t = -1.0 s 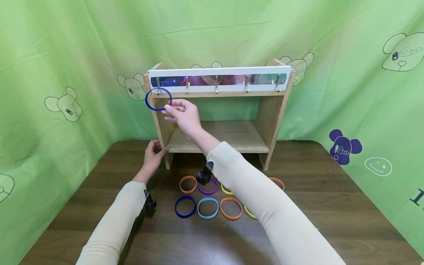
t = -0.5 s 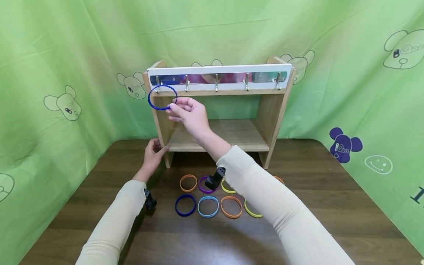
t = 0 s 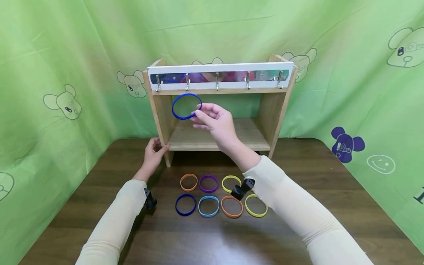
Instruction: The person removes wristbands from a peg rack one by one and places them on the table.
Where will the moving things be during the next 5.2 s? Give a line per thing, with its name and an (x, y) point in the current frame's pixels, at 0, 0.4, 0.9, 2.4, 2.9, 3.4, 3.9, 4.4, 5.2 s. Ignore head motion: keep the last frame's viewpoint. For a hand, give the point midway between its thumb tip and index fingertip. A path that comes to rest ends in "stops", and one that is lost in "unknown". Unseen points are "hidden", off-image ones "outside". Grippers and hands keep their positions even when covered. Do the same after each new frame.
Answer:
dark blue wristband: (187, 107) (215, 119) (236, 133) (282, 187) (282, 200) (281, 203) stops
right hand: (207, 110) (236, 122) (257, 133) (303, 186) (304, 196) (303, 199) (302, 201) stops

